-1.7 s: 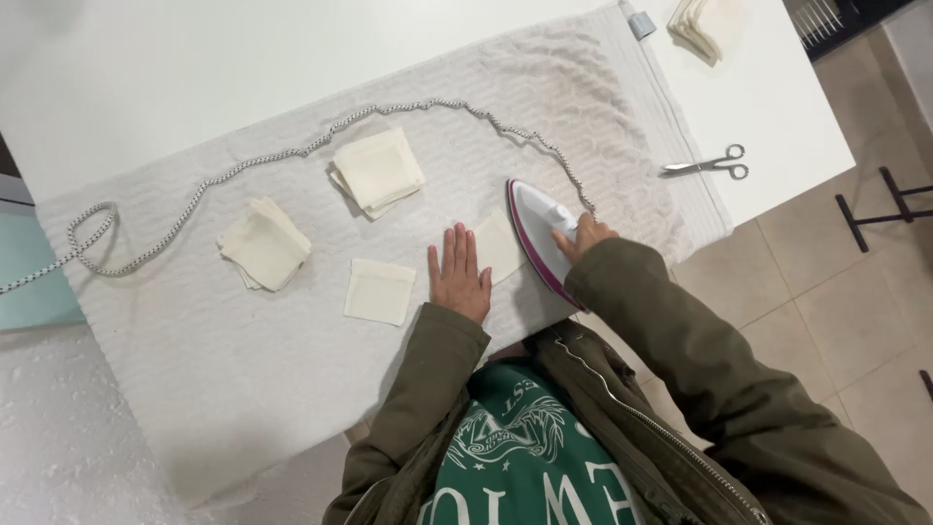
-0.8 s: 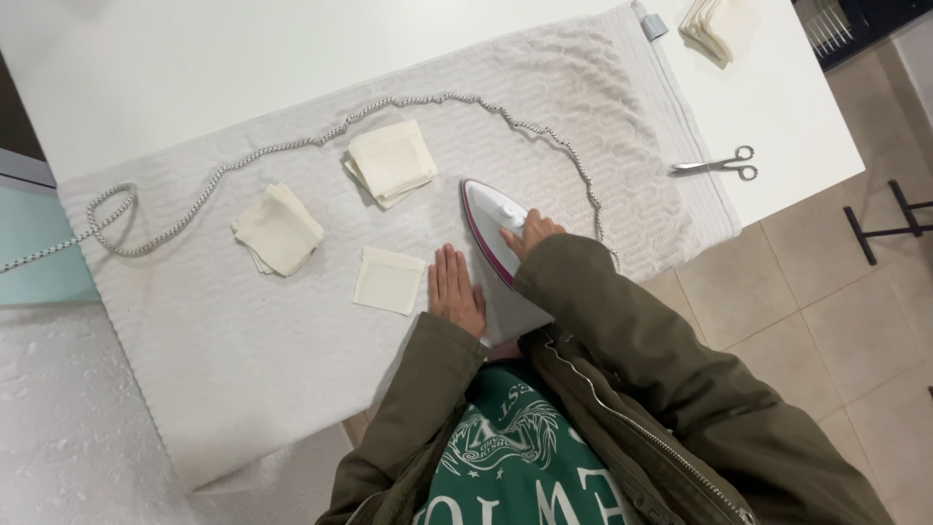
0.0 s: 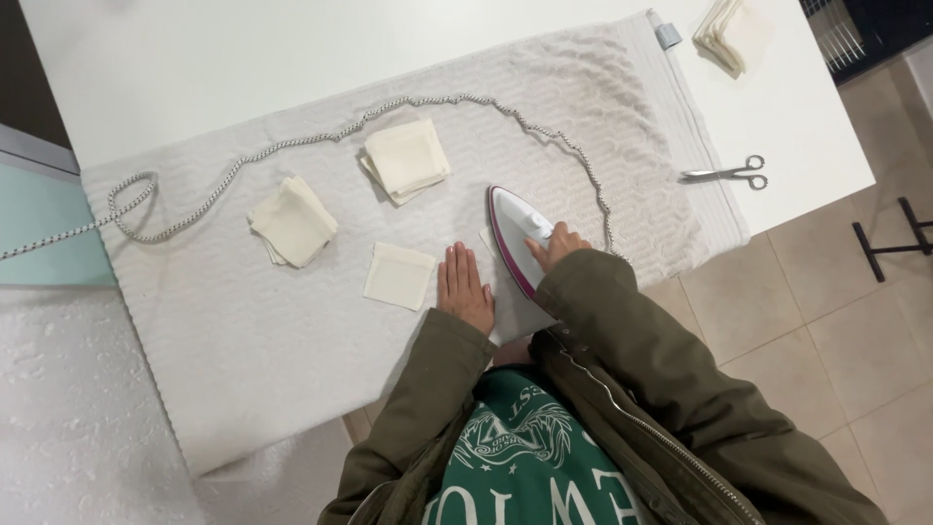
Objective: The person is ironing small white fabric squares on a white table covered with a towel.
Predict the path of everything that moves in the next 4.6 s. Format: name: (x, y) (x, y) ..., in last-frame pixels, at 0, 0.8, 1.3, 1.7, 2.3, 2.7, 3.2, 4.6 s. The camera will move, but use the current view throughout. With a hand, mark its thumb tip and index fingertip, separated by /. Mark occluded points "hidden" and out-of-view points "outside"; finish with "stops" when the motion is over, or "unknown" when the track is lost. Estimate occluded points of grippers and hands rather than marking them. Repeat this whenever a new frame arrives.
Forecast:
white and magenta iron: (522, 238) (585, 217) (586, 213) (590, 210) (594, 212) (593, 211) (591, 212) (518, 228)
cream fabric square: (487, 241) (487, 241) (527, 242) (426, 275) (400, 260) stops
left hand: (488, 287)/(467, 249) (497, 245)/(493, 240) (504, 250)/(493, 231) (400, 290)/(392, 270) (386, 299)/(363, 285) (390, 281)/(377, 277) (437, 193)/(436, 177) (497, 274)/(495, 248)
right hand: (527, 242)/(556, 245) (590, 212)/(621, 215) (591, 211)/(623, 210) (595, 209)/(628, 207) (599, 208)/(632, 208) (598, 208)/(630, 206) (595, 211)/(625, 209) (527, 238)/(550, 220)

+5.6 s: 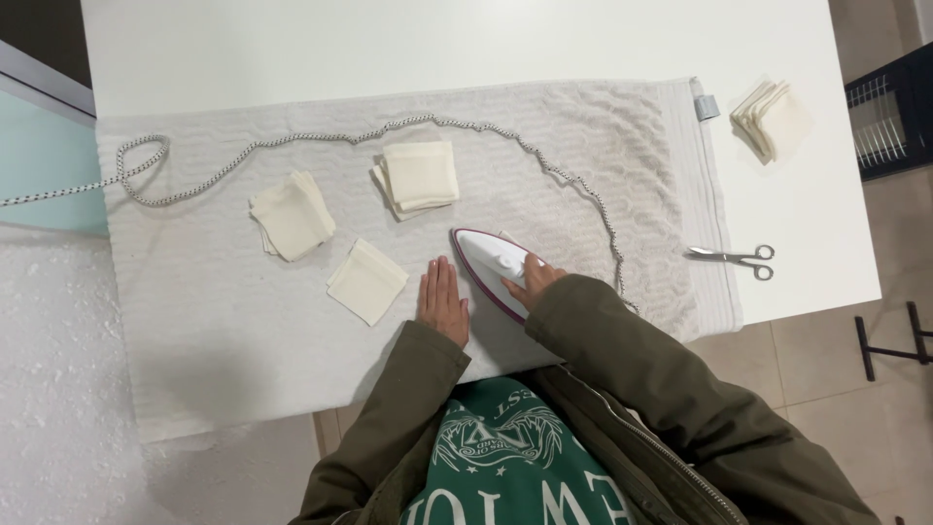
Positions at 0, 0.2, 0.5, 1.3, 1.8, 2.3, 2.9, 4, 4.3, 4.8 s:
white and magenta iron: (496, 270) (495, 270) (491, 269) (501, 270) (494, 269) (510, 260) (512, 246) (524, 262) (515, 270) (504, 269)
left hand: (465, 303)/(450, 266) (467, 303)/(448, 266) (466, 302)/(448, 264) (467, 301)/(448, 264) (467, 301)/(449, 263) (463, 309)/(482, 272) (465, 309)/(482, 271) (464, 311)/(482, 273) (471, 303)/(471, 277) (472, 305)/(470, 279)
right hand: (506, 281)/(530, 270) (503, 281)/(529, 272) (501, 279)/(528, 269) (510, 281)/(537, 273) (502, 278)/(531, 271) (518, 269)/(548, 261) (521, 256)/(549, 255) (535, 270)/(560, 262) (523, 279)/(548, 268) (514, 279)/(541, 268)

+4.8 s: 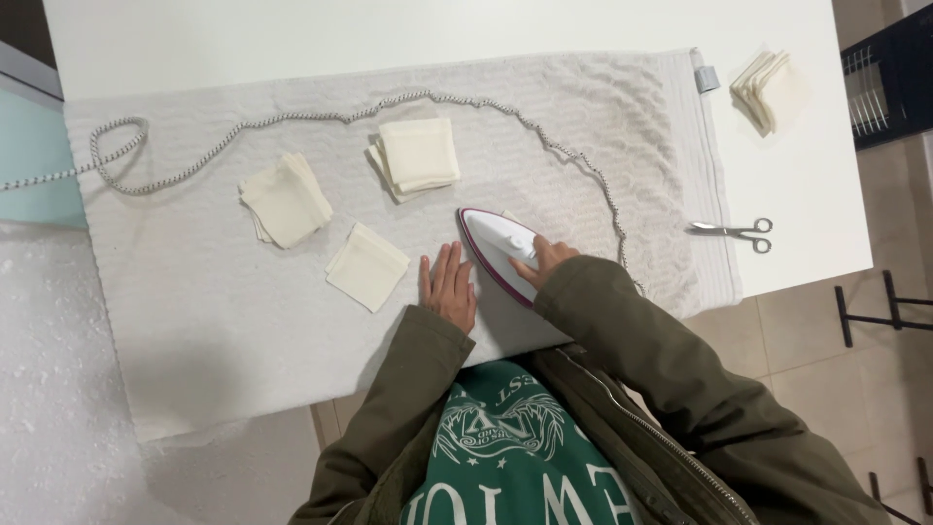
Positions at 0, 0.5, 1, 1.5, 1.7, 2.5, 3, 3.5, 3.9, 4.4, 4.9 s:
white and magenta iron: (501, 252) (498, 253) (505, 258) (511, 246) (509, 231) (564, 231) (582, 211) (585, 211) (586, 211) (576, 208) (577, 196)
cream fabric square: (510, 217) (510, 217) (510, 217) (510, 217) (510, 217) (510, 217) (540, 239) (421, 266) (368, 281) (402, 271) (402, 271)
cream fabric square: (418, 152) (418, 152) (418, 152) (418, 152) (418, 152) (418, 152) (418, 152) (418, 152) (418, 152) (418, 152) (429, 133)
left hand: (471, 289)/(468, 263) (470, 289)/(468, 265) (466, 295)/(470, 265) (467, 301)/(480, 262) (467, 301)/(481, 263) (500, 254)/(489, 231) (498, 245)/(489, 241) (399, 268)/(402, 255) (348, 283)/(342, 262) (423, 178)/(431, 161) (412, 167)/(417, 154)
right hand: (512, 262)/(539, 251) (507, 262)/(535, 252) (513, 268)/(541, 258) (517, 252)/(547, 247) (517, 238)/(547, 237) (571, 233)/(601, 228) (587, 209)/(615, 204) (587, 211)/(617, 202) (588, 208)/(619, 206) (580, 207)/(607, 199) (578, 198)/(607, 198)

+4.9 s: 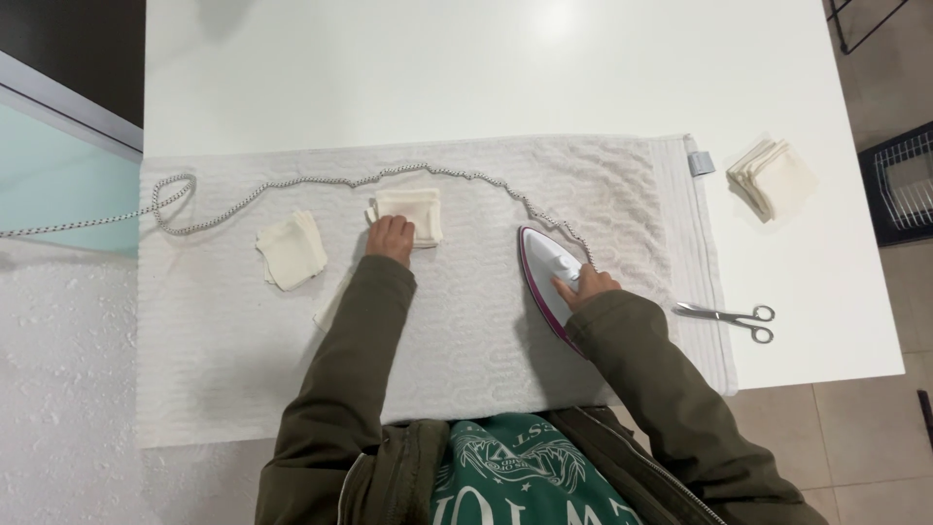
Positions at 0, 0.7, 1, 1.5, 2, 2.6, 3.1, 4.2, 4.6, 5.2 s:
white and magenta iron: (553, 280) (546, 282) (488, 318) (487, 320) (489, 326) (490, 332) (492, 335) (500, 327) (500, 320) (502, 310)
cream fabric square: (411, 214) (461, 322) (388, 398) stops
left hand: (404, 239)/(409, 229) (458, 340)/(456, 333) (460, 358)/(457, 339) (458, 367)/(464, 349) (448, 373)/(453, 352) (447, 377)/(453, 356) (445, 379)/(453, 357) (447, 379)/(453, 354) (468, 374)/(463, 344) (465, 370)/(462, 343)
right hand: (552, 282)/(583, 284) (548, 291)/(581, 289) (497, 328)/(525, 313) (497, 328)/(519, 309) (498, 338)/(522, 318) (499, 342)/(523, 319) (501, 344)/(525, 322) (508, 335)/(537, 319) (506, 327)/(536, 313) (506, 316)/(538, 303)

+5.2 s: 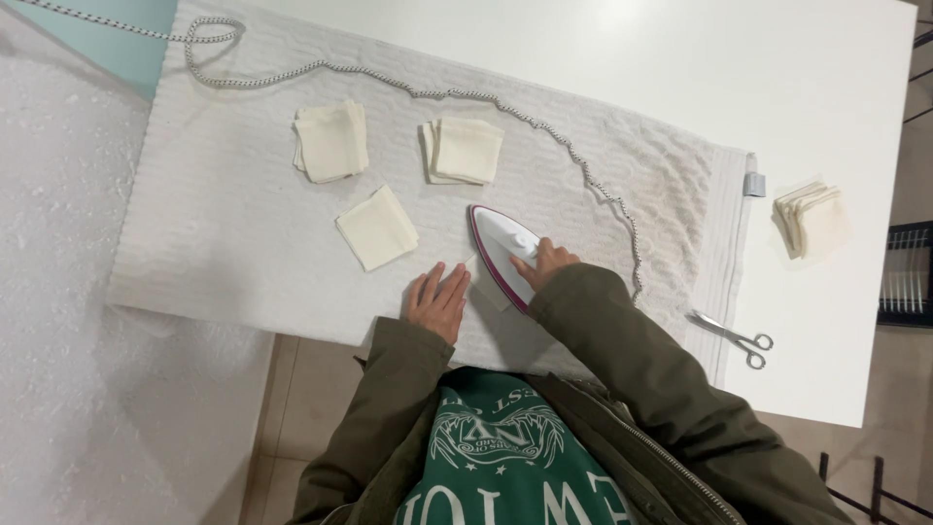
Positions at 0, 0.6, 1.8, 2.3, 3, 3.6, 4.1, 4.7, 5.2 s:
white and magenta iron: (507, 254) (510, 251) (499, 260) (495, 264) (488, 265) (500, 257) (538, 243) (571, 230) (576, 232)
cream fabric square: (491, 289) (491, 289) (491, 289) (491, 289) (491, 289) (491, 289) (491, 289) (501, 250) (404, 218)
left hand: (460, 301)/(467, 273) (461, 301)/(467, 273) (461, 294)/(457, 271) (455, 291)/(456, 271) (452, 289)/(455, 272) (458, 289)/(457, 269) (479, 264)/(463, 252) (464, 258)/(458, 249) (377, 218)/(377, 191)
right hand: (511, 261)/(543, 257) (513, 257)/(545, 254) (505, 269)/(537, 260) (503, 276)/(533, 267) (497, 275)/(527, 265) (506, 267)/(537, 259) (544, 249)/(574, 247) (573, 226)/(602, 229) (579, 227)/(610, 232)

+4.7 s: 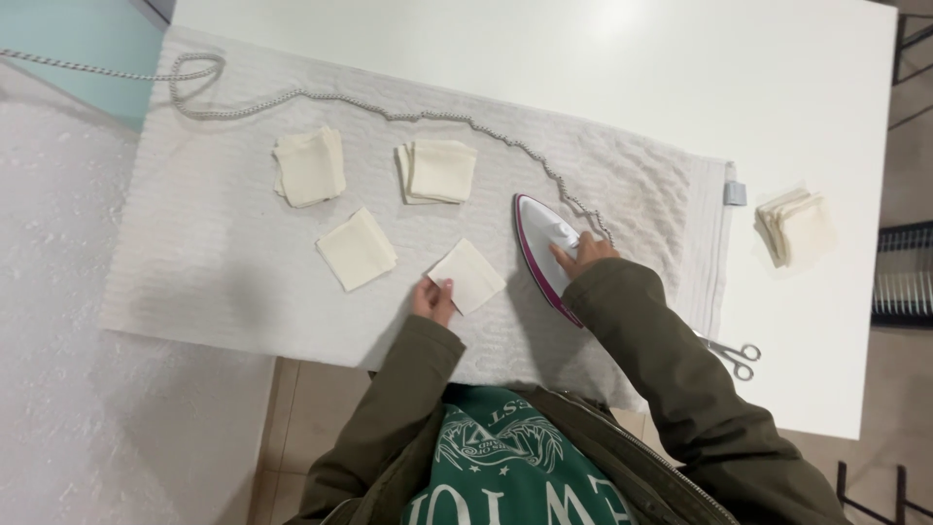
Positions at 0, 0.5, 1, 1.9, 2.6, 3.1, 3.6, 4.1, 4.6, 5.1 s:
white and magenta iron: (550, 251) (554, 253) (555, 254) (557, 250) (483, 296) (476, 287) (471, 298) stops
cream fabric square: (466, 276) (379, 247) (371, 247) (353, 247) stops
cream fabric square: (442, 171) (442, 171) (442, 171) (491, 214) (425, 268) stops
left hand: (448, 280)/(441, 272) (359, 245)/(360, 218) (400, 207)/(400, 199) (454, 214)/(449, 209) (439, 319)/(445, 296) (431, 315)/(432, 299) (427, 318)/(430, 305) (425, 321)/(431, 309) stops
right hand: (550, 247)/(580, 249) (557, 248)/(588, 252) (558, 249)/(590, 249) (559, 249)/(589, 249) (491, 310)/(518, 296) (484, 301)/(513, 285) (482, 310)/(509, 297) (482, 314)/(510, 305) stops

